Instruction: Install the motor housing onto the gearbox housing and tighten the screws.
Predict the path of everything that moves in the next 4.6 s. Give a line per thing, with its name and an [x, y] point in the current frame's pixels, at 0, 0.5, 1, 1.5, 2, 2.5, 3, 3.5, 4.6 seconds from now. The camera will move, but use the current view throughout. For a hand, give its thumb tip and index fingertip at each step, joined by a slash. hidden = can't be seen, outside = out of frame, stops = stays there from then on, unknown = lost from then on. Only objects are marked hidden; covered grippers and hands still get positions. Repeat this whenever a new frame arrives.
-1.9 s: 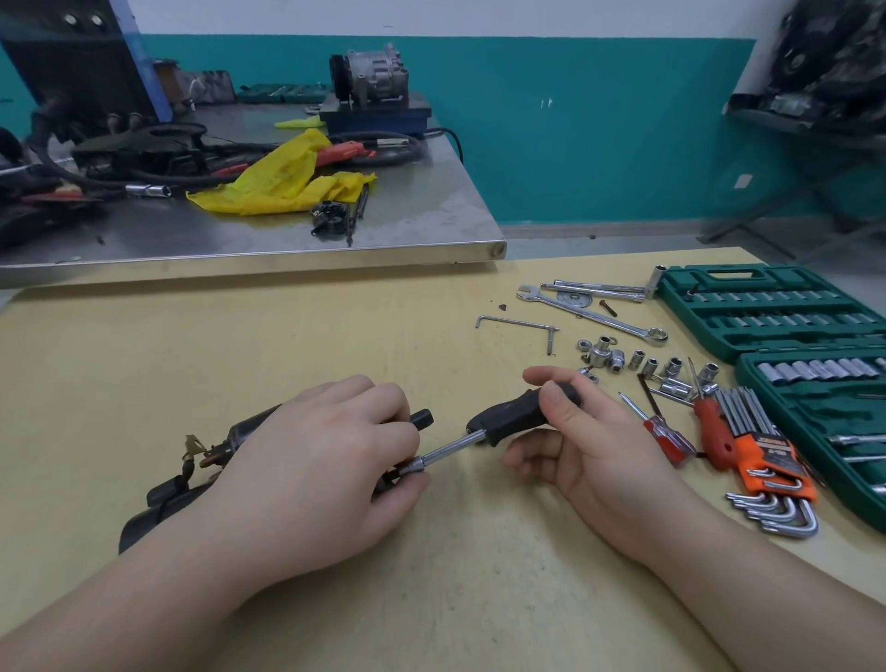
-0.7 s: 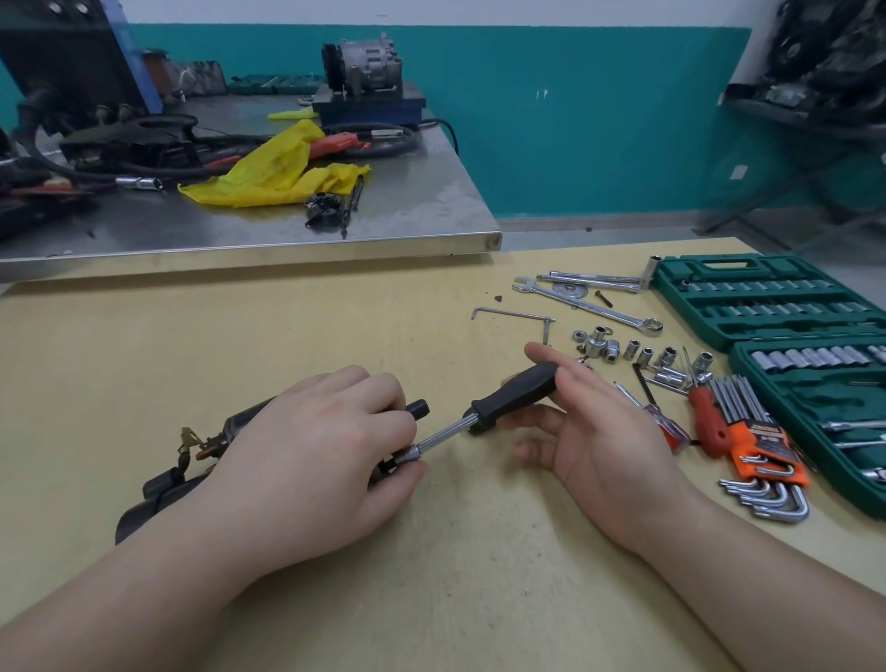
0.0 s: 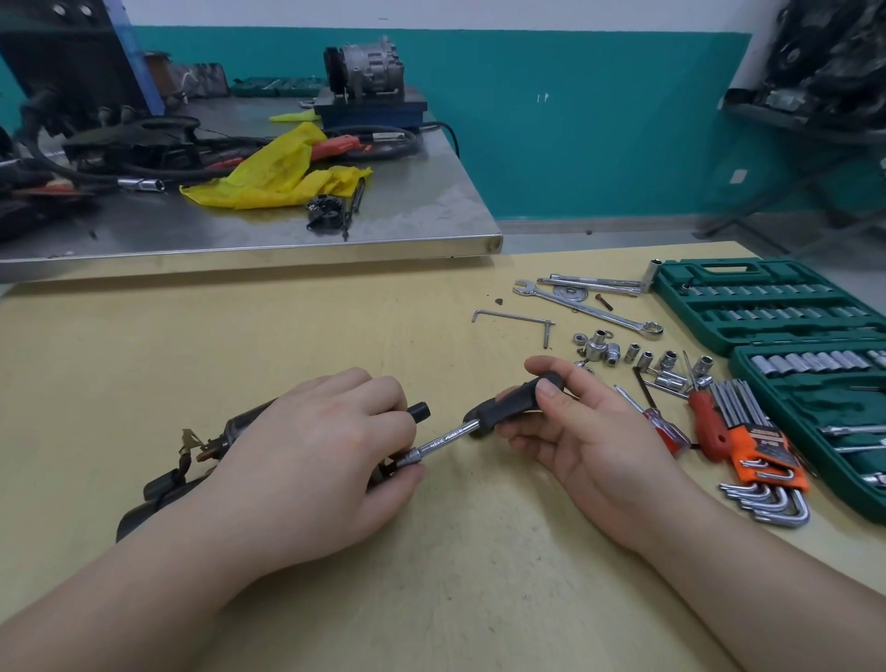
black-handled bit screwdriver: [490, 417] [487, 415] [482, 406] [485, 428] [487, 427] [489, 439] [483, 470] [488, 444] [484, 439]
right hand: [539, 388]/[522, 368] [538, 386]/[522, 364] [529, 386]/[510, 348] [521, 399]/[516, 396] [524, 392]/[521, 402] [489, 441]/[499, 424] [476, 469]/[494, 464] [527, 432]/[520, 421] [519, 416]/[511, 398]

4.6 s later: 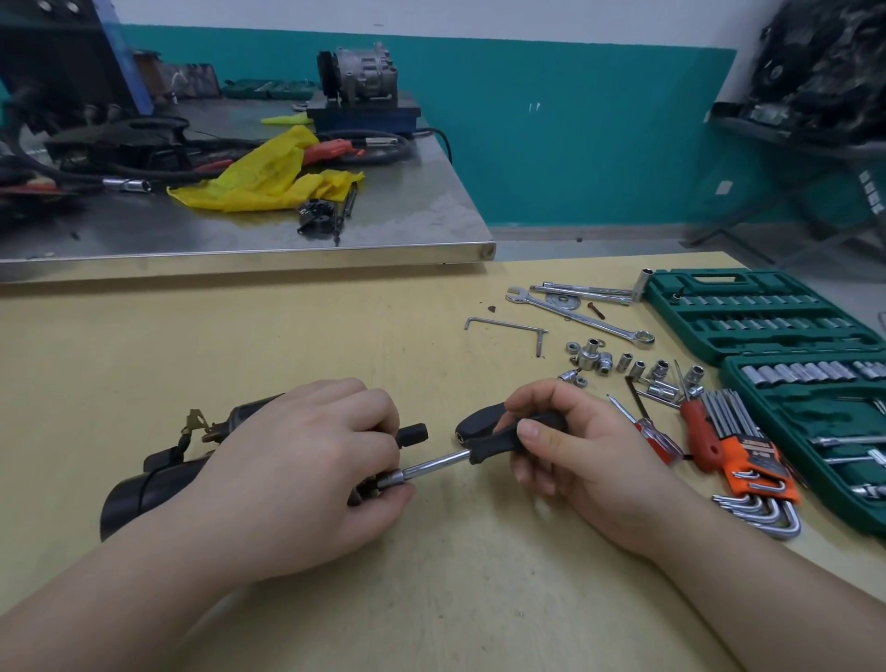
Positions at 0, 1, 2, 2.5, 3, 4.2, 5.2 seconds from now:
starter motor with silver gearbox housing: [238, 471] [239, 471] [238, 471] [238, 472] [239, 473] [244, 473] [297, 472]
black-handled bit screwdriver: [478, 450] [480, 448] [483, 451] [485, 450] [479, 445] [522, 436] [553, 511]
left hand: [407, 474]/[360, 488] [413, 480]/[365, 488] [412, 478]/[364, 486] [413, 477]/[365, 483] [412, 476]/[363, 483] [420, 513]/[427, 436] [307, 550]/[369, 389]
right hand: [514, 427]/[505, 409] [517, 418]/[506, 404] [519, 416]/[500, 399] [517, 412]/[500, 413] [523, 426]/[506, 393] [559, 384]/[547, 371] [510, 417]/[523, 411]

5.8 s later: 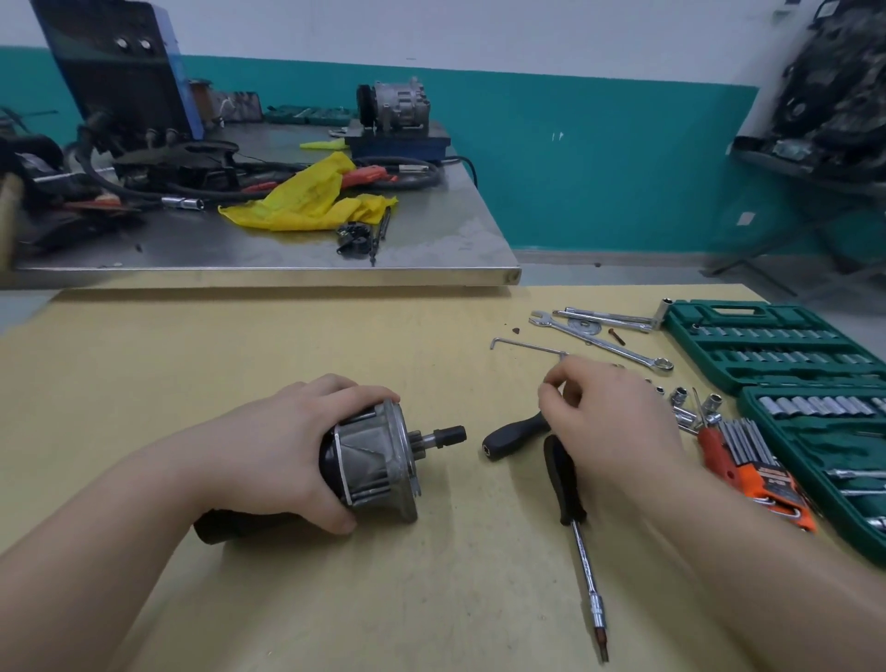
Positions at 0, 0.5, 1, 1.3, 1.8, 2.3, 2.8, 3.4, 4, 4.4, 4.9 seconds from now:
starter motor with silver gearbox housing: [343, 468] [346, 469] [345, 468] [345, 469] [325, 443] [387, 425] [383, 414] [385, 414] [383, 418] [384, 419] [377, 422]
long silver screw: hidden hidden [483, 412] [453, 396] [385, 362] [421, 347] [460, 330] [402, 342] [388, 377] [386, 370] [381, 381]
left hand: [351, 536]/[408, 398] [348, 535]/[403, 399] [350, 530]/[405, 397] [352, 530]/[405, 397] [339, 492]/[392, 391] [384, 468]/[418, 386] [411, 457]/[414, 386] [412, 449]/[419, 386] [414, 446]/[422, 385] [415, 447]/[422, 394] [416, 447]/[420, 381]
right hand: [551, 384]/[547, 389] [556, 343]/[550, 343] [488, 409]/[475, 393] [494, 425]/[467, 411] [395, 343]/[394, 352] [361, 309]/[379, 317] [413, 287]/[387, 237] [383, 328]/[401, 308] [380, 347]/[383, 332] [399, 368]/[398, 358] [395, 380]/[395, 378]

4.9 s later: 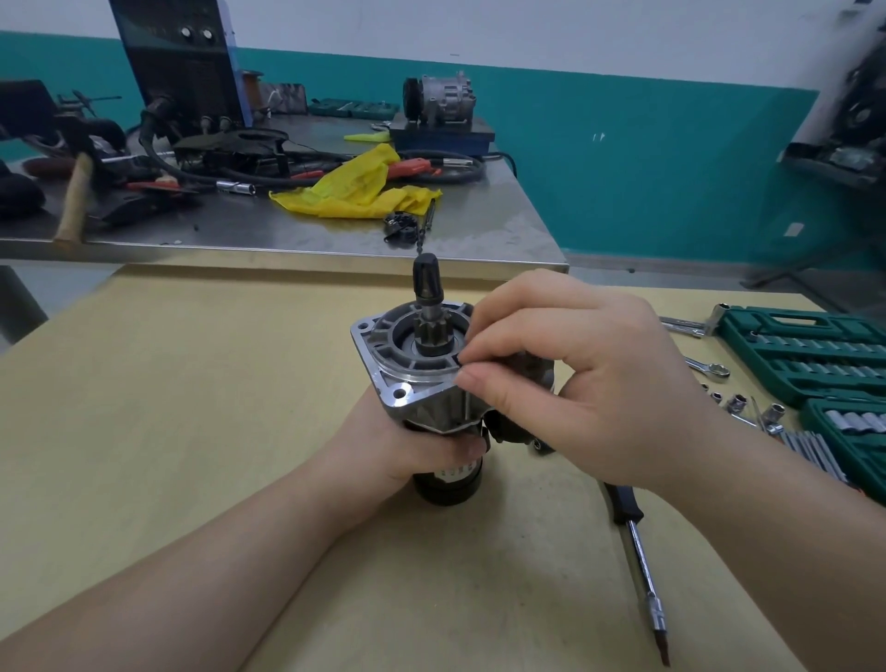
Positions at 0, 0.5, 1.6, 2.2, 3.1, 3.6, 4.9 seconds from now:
black-handled bit screwdriver: [629, 518] [629, 518] [629, 518] [629, 518] [649, 335] [574, 156] [566, 157]
left hand: [478, 432]/[485, 366] [475, 436]/[484, 365] [468, 446]/[483, 385] [475, 441]/[483, 364] [485, 438]/[482, 366] [476, 442]/[478, 371] [479, 438]/[480, 361]
right hand: [474, 359]/[472, 359] [487, 377]/[476, 362] [480, 410]/[462, 362] [499, 386]/[469, 360] [642, 278]/[660, 220] [564, 102]/outside [539, 114]/outside

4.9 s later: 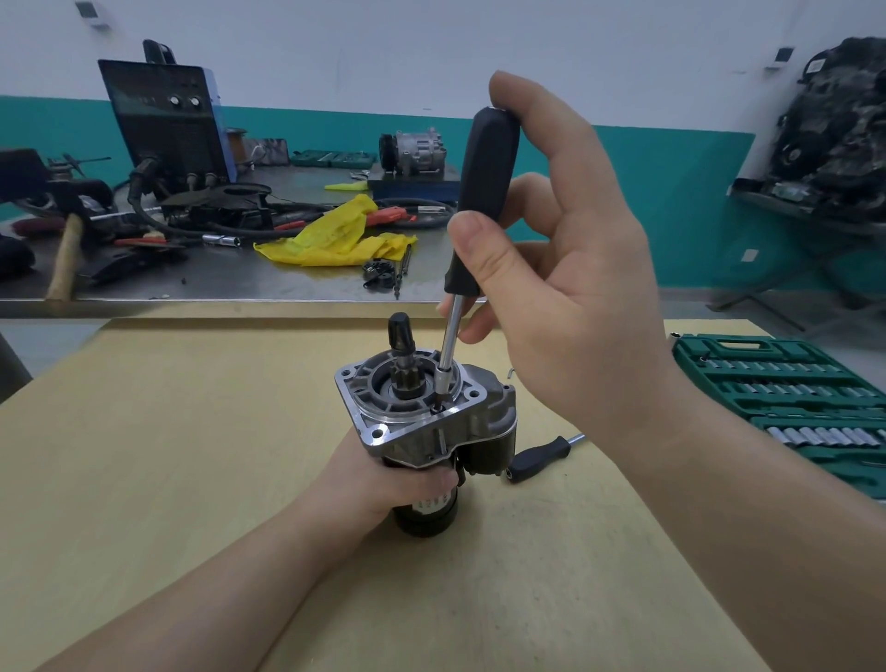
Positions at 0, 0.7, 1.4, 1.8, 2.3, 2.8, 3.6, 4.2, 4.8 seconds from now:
black-handled bit screwdriver: [465, 274] [441, 277] [437, 266] [438, 277] [441, 274] [446, 277] stops
left hand: [450, 470]/[449, 399] [451, 475]/[452, 412] [454, 474]/[461, 415] [453, 475]/[457, 415] [454, 471]/[456, 406] [456, 470]/[458, 404] stops
right hand: [469, 214]/[503, 99] [425, 228]/[462, 97] [394, 230]/[425, 113] [441, 201]/[438, 122] [458, 198]/[445, 118] [477, 181]/[453, 121] [438, 191]/[452, 118] [448, 189]/[466, 114] [455, 188]/[455, 122]

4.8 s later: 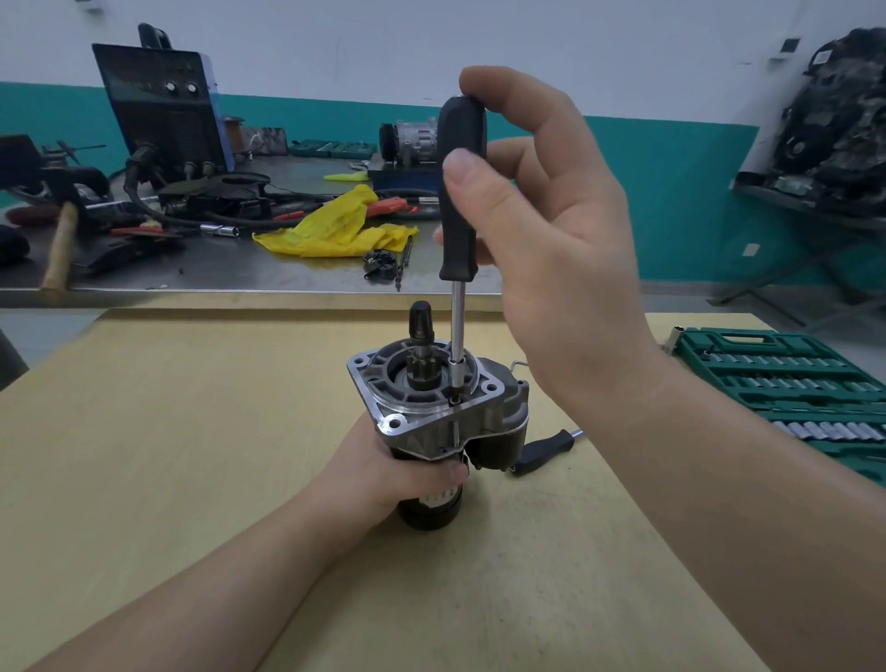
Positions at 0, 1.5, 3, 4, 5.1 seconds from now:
right hand: [464, 172]/[465, 102] [445, 177]/[475, 85] [486, 160]/[466, 107] [472, 157]/[454, 104] [439, 170]/[454, 94]

